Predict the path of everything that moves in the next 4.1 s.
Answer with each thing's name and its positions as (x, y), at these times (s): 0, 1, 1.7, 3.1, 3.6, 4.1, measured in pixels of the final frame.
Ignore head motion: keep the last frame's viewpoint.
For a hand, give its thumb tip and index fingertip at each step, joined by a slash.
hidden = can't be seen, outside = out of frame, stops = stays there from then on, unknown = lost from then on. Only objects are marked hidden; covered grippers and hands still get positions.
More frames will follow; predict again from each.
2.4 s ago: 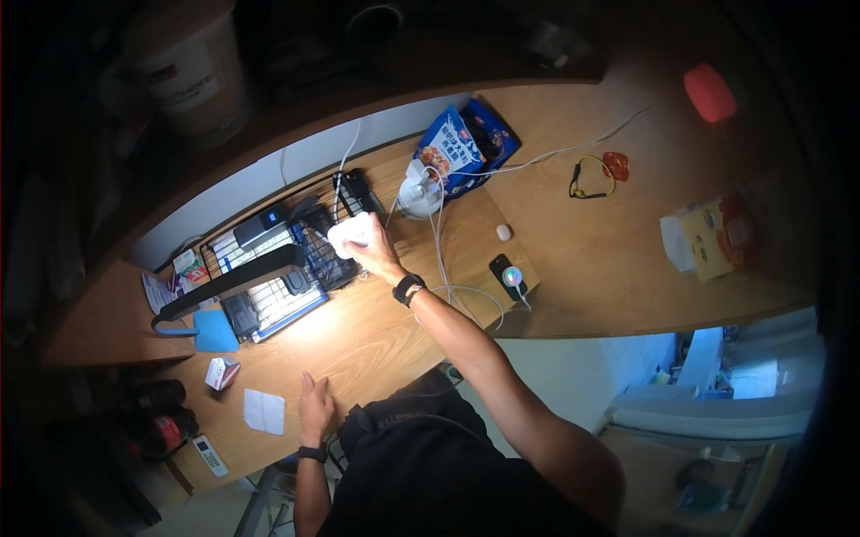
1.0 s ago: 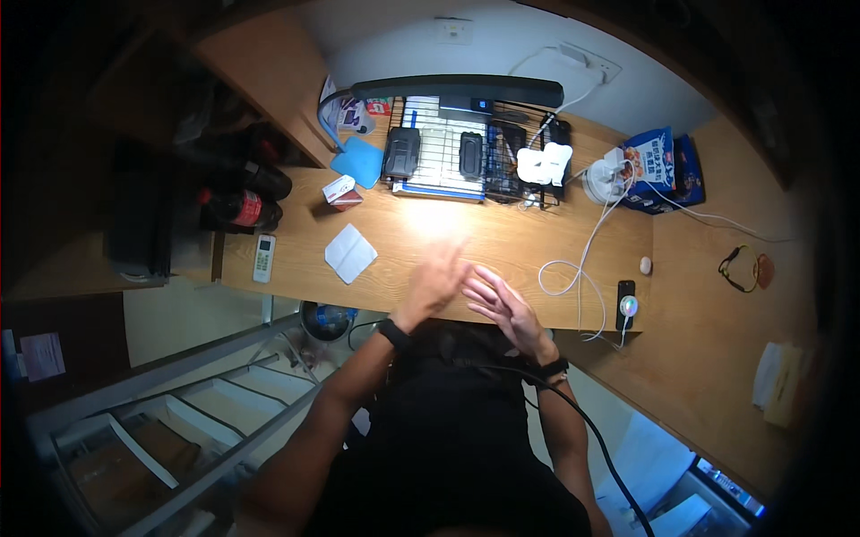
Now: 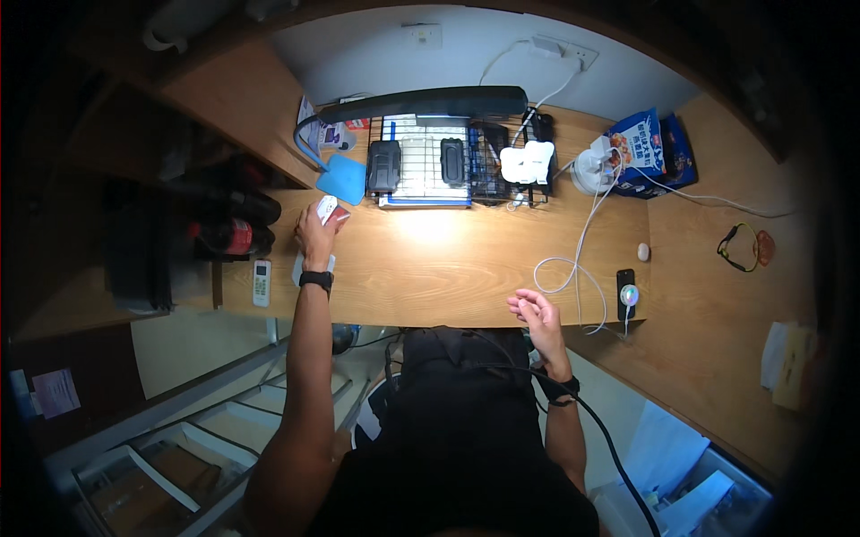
small red and white carton: (332, 212) (343, 350) (349, 359) hidden hidden hidden
left hand: (336, 219)/(318, 200) (353, 357)/(334, 356) (354, 357)/(356, 373) (373, 317)/(369, 309) (452, 321)/(457, 298) (482, 348)/(491, 332)
right hand: (521, 301)/(516, 292) (479, 312)/(477, 303) (432, 348)/(433, 345) (463, 343)/(461, 329) (480, 367)/(485, 355) (520, 401)/(526, 394)

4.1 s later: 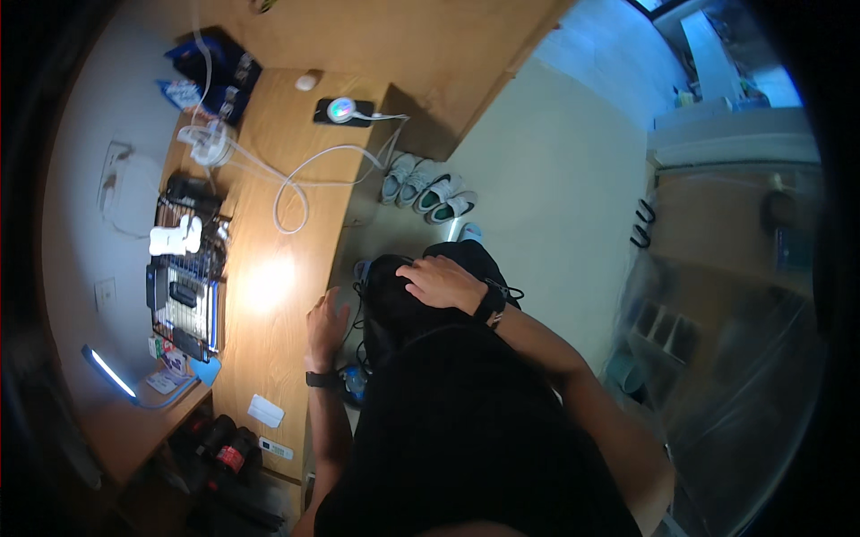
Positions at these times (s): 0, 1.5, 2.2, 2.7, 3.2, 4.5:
left hand: (346, 304)/(336, 288) (435, 218)/(444, 200) (495, 93)/(481, 66) (505, 74)/(470, 51) (482, 73)/(460, 60) (632, 109)/(626, 111)
right hand: (409, 286)/(407, 275) (508, 268)/(513, 257) (577, 250)/(577, 239) (631, 255)/(632, 247) (644, 162)/(637, 153) (693, 45)/(686, 40)

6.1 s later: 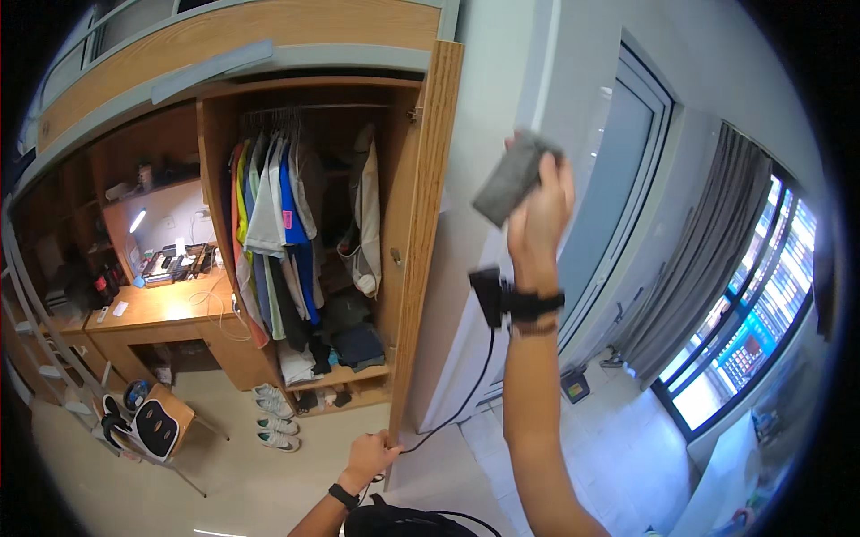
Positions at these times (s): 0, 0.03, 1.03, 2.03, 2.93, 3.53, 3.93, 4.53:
wooden wardrobe door: (422, 248) (422, 248) (502, 270) (264, 240) stops
gray fabric headband: (515, 179) (518, 198) (506, 430) (351, 454) (250, 395) (237, 345) (240, 337) (222, 323)
left hand: (401, 446)/(388, 444) (401, 446)/(388, 444) (392, 502)/(390, 499) (331, 436)/(351, 438) (234, 374)/(237, 378) (220, 331)/(219, 331) (223, 324)/(228, 326) (212, 310)/(215, 311)
right hand: (540, 154)/(532, 139) (543, 174)/(536, 159) (522, 398)/(508, 401) (345, 456)/(343, 438) (251, 402)/(248, 385) (226, 330)/(225, 328) (231, 324)/(229, 323) (216, 312)/(216, 309)

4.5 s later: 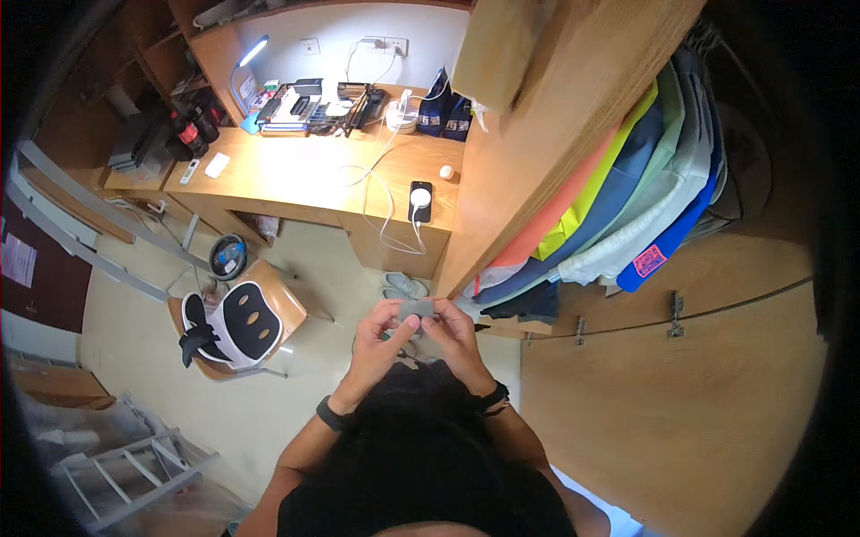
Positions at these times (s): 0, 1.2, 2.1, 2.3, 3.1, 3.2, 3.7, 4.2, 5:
gray fabric headband: (415, 311) (367, 290) (361, 294) (367, 294) (372, 299) (374, 294) (385, 296) (375, 284) (389, 294)
left hand: (414, 321)/(418, 316) (363, 276)/(371, 256) (362, 282)/(335, 240) (378, 301)/(355, 251) (399, 309)/(385, 264) (398, 306)/(373, 254) (402, 300)/(379, 253) (403, 328)/(369, 251) (404, 338)/(393, 259)
right hand: (421, 320)/(418, 307) (373, 339)/(368, 307) (399, 354)/(408, 340) (407, 359)/(414, 346) (407, 369)/(422, 367) (412, 355)/(418, 351) (411, 363)/(419, 354) (416, 327)/(417, 323) (422, 355)/(411, 334)

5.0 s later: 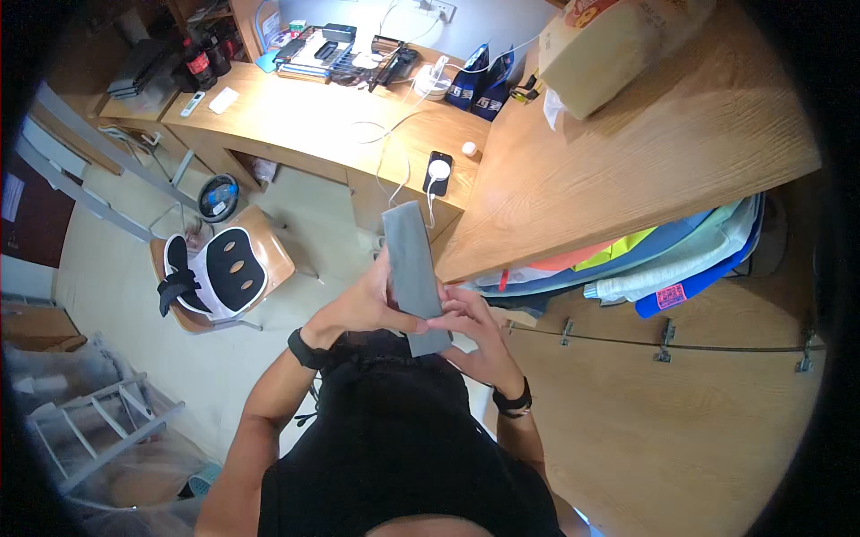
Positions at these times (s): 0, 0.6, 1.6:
left hand: (424, 326)/(425, 238) (433, 326)/(431, 244) (425, 320)/(420, 256)
right hand: (437, 344)/(434, 323) (437, 321)/(447, 303) (433, 315)/(448, 298)

